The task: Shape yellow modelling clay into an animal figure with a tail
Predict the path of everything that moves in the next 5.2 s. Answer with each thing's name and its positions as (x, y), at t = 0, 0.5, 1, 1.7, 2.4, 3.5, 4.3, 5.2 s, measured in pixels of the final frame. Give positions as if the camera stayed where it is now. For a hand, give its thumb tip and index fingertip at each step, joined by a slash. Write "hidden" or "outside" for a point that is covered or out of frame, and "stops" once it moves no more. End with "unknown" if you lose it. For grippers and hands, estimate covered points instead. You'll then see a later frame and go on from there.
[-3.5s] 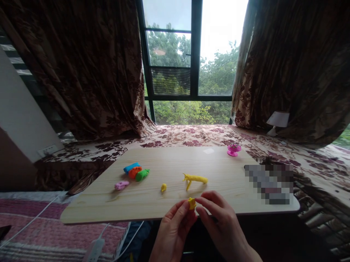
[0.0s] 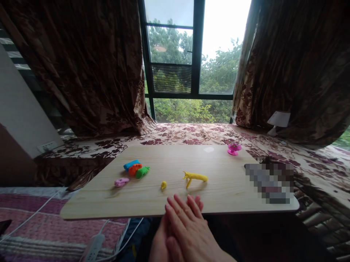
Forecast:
yellow clay animal figure: (195, 177) (195, 177) (195, 177) (194, 175) (185, 190) (188, 191) (186, 193) (194, 200)
right hand: (166, 243)/(160, 214) (163, 235)/(147, 222) (160, 222)/(148, 208) (196, 179)/(189, 173) (185, 193)/(183, 198) (191, 201)/(184, 195) (189, 202)/(179, 195) (199, 205)/(186, 192)

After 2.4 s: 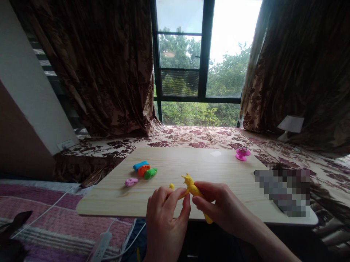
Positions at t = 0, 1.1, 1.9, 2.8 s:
yellow clay animal figure: (196, 194) (198, 196) (197, 198) (206, 205)
left hand: (187, 197)/(187, 190) (187, 201)/(189, 202) (191, 202)/(193, 206) (193, 223)/(194, 208)
right hand: (196, 198)/(193, 202) (202, 206)/(195, 199) (201, 207)/(190, 199) (212, 210)/(198, 197)

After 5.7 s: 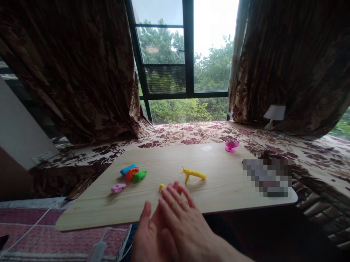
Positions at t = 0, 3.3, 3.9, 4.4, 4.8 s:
small yellow clay piece: hidden hidden (185, 216) (194, 208) (193, 210)
right hand: (159, 230)/(153, 203) (163, 210)/(161, 184) (196, 213)/(183, 214) (196, 213)/(188, 215) (193, 212)/(192, 213)

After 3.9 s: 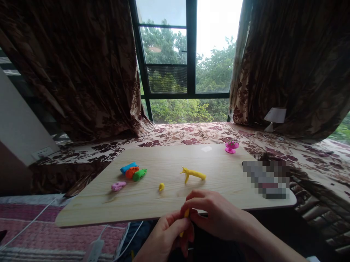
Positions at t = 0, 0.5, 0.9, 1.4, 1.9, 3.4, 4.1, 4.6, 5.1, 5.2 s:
small yellow clay piece: (185, 217) (194, 210) (193, 211) (178, 202) (189, 208) (195, 218) (194, 226) (194, 224) (194, 217) (195, 216)
left hand: (192, 217)/(196, 225) (191, 209)/(194, 214) (191, 207)/(194, 218) (177, 201)/(180, 195) (189, 207)/(191, 204) (193, 223)/(194, 217) (192, 224)/(197, 222) (190, 219)/(199, 229) (194, 221)/(198, 221) (195, 221)/(199, 220)
right hand: (196, 214)/(183, 215) (195, 215)/(188, 216) (193, 213)/(192, 214) (219, 178)/(218, 175) (214, 196)/(206, 184) (200, 223)/(192, 214) (200, 221)/(194, 220) (200, 217)/(193, 220) (200, 216)/(196, 214) (200, 217)/(195, 214)

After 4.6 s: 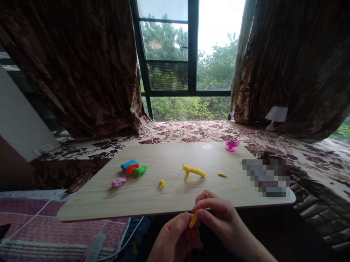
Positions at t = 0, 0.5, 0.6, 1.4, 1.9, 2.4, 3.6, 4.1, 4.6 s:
yellow clay animal figure: (193, 171) (193, 171) (193, 171) (193, 171) (193, 171) (193, 171) (197, 183) stops
small yellow clay piece: (194, 219) (193, 213) (194, 212) (192, 215) (194, 213) (214, 190) (211, 180) stops
left hand: (189, 215)/(198, 224) (193, 216)/(197, 217) (194, 217)/(198, 216) (196, 220)/(195, 213) (192, 218)/(193, 213) (193, 180)/(196, 172) (203, 184)/(201, 171) (204, 183)/(207, 170) (203, 183)/(206, 174)
right hand: (199, 212)/(192, 215) (199, 212)/(196, 210) (199, 213)/(195, 210) (199, 214)/(195, 213) (200, 214)/(197, 211) (217, 192)/(212, 188) (213, 183)/(209, 180) (214, 180)/(208, 179) (211, 181)/(204, 180)

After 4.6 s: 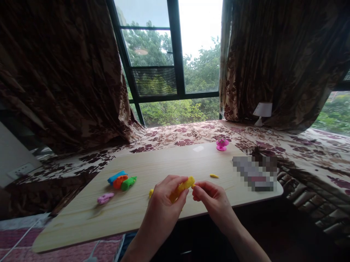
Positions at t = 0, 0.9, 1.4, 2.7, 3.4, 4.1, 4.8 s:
yellow clay animal figure: (182, 188) (186, 179) (187, 176) (190, 171) stops
small yellow clay piece: (193, 187) (186, 186) (188, 187) (196, 177) stops
small yellow clay piece: (214, 176) (214, 176) (214, 176) (187, 209) (187, 210) (186, 216) (186, 216)
left hand: (188, 190)/(190, 180) (182, 179)/(190, 179) (178, 177)/(188, 172) (183, 212)/(184, 208) (184, 214)/(185, 210) (183, 217)/(187, 212) (183, 216)/(188, 214)
right hand: (196, 187)/(190, 186) (217, 186)/(211, 185) (219, 176)/(216, 173) (191, 209)/(188, 208) (189, 210)/(186, 208) (188, 216)/(182, 212) (190, 215)/(184, 215)

